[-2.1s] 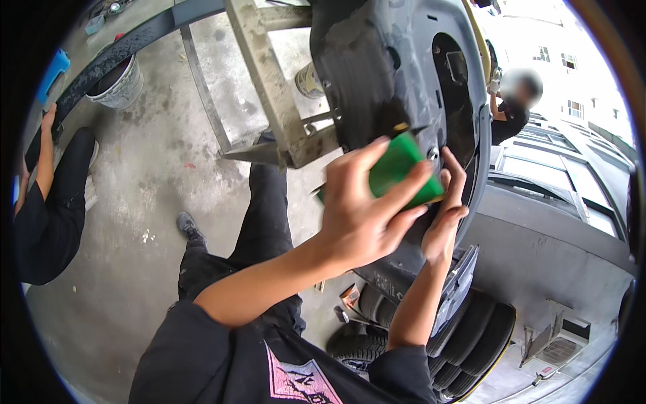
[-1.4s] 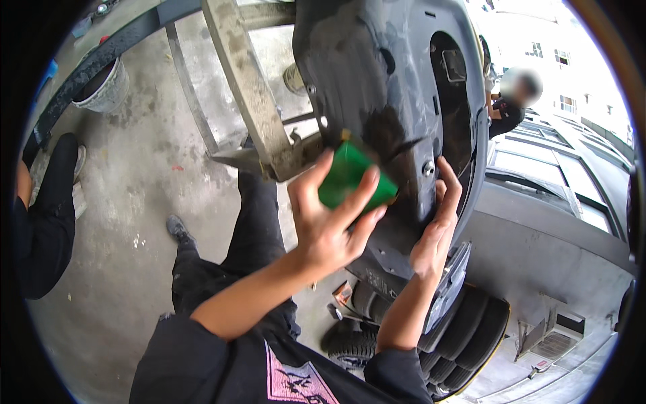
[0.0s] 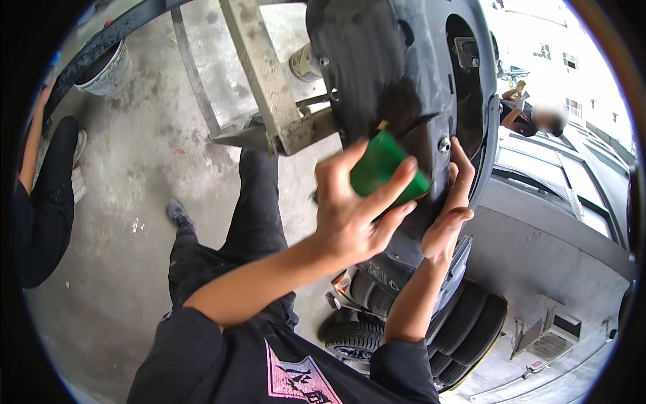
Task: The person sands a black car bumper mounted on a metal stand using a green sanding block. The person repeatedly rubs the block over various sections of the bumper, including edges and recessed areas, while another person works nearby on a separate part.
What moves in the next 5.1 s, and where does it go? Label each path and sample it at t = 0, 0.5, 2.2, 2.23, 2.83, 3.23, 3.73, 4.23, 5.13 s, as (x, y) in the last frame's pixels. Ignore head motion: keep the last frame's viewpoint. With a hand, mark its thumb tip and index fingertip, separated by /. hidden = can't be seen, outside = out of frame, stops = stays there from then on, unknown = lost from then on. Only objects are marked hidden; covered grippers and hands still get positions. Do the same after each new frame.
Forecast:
green sanding block: (385, 173) (373, 189) (390, 178) (404, 150) (214, 168) (228, 176) (225, 169) (219, 167) (265, 186)
left hand: (407, 205)/(413, 164) (393, 218)/(396, 185) (408, 212)/(416, 175) (422, 193)/(434, 152) (238, 183)/(208, 135) (249, 194)/(225, 150) (243, 185)/(221, 144) (237, 183)/(215, 142) (288, 211)/(272, 163)
right hand: (477, 221)/(455, 139) (475, 224)/(457, 139) (477, 221)/(458, 139) (477, 217)/(459, 138) (412, 124)/(462, 118) (400, 140)/(461, 117) (398, 146)/(463, 118) (423, 127)/(467, 118) (425, 124)/(465, 121)

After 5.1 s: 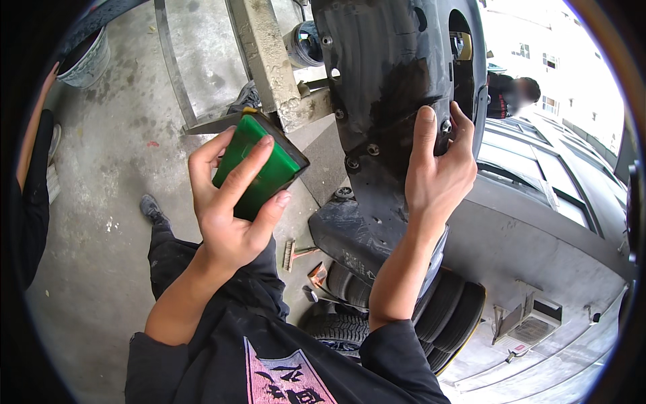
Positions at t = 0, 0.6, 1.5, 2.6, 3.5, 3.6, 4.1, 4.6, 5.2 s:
green sanding block: (258, 166) (370, 133) (377, 148) (369, 183) (278, 167) (275, 170) (304, 191) (382, 189) (394, 166)
left hand: (281, 194)/(268, 140) (390, 163)/(393, 117) (395, 173)/(410, 136) (394, 206)/(415, 173) (302, 201)/(298, 149) (299, 202)/(295, 152) (316, 228)/(320, 180) (400, 223)/(396, 171) (409, 201)/(409, 154)
right hand: (421, 108)/(456, 108) (409, 163)/(451, 110) (502, 192)/(447, 110) (492, 188)/(448, 115) (393, 134)/(451, 113) (394, 133)/(451, 115) (401, 131)/(451, 117) (412, 194)/(452, 135) (418, 200)/(443, 121)

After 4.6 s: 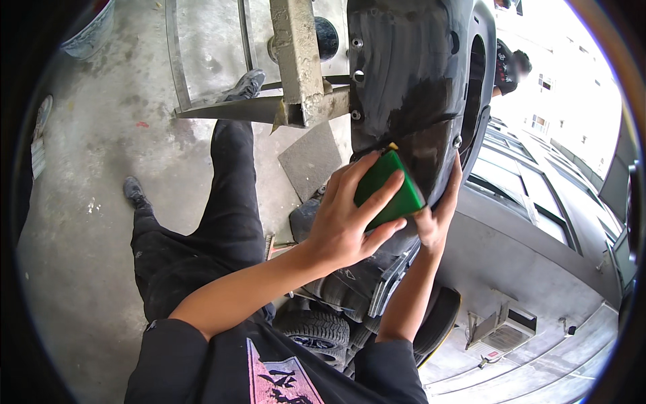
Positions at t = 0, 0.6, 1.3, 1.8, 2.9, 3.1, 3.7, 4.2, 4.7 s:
green sanding block: (387, 190) (401, 169) (403, 156) (403, 159) (396, 143) (398, 141) (392, 142) (449, 120) (228, 210)
left hand: (399, 223)/(404, 174) (410, 203)/(418, 160) (410, 196)/(419, 150) (405, 204)/(425, 154) (398, 185)/(427, 137) (393, 185)/(422, 140) (390, 178)/(418, 134) (434, 160)/(471, 115) (242, 224)/(218, 172)
right hand: (411, 197)/(453, 146) (416, 203)/(447, 131) (411, 198)/(449, 130) (410, 202)/(450, 136) (409, 206)/(447, 139) (410, 205)/(448, 139) (410, 206)/(447, 140) (405, 205)/(445, 142) (403, 142)/(443, 117)

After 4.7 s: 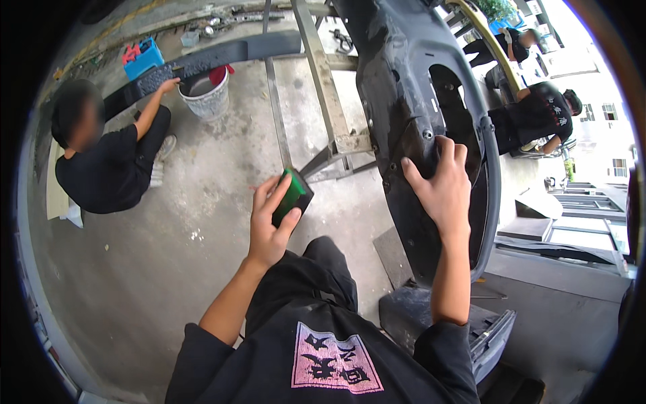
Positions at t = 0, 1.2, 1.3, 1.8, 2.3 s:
green sanding block: (291, 198) (227, 257) (210, 237) (205, 171) (207, 88)
left hand: (297, 209)/(289, 175) (209, 244)/(234, 213) (198, 229)/(223, 203) (198, 185)/(214, 152) (209, 101)/(213, 73)
right hand: (408, 161)/(439, 138) (212, 282)/(257, 248) (197, 264)/(244, 228) (186, 191)/(223, 169) (225, 89)/(216, 92)

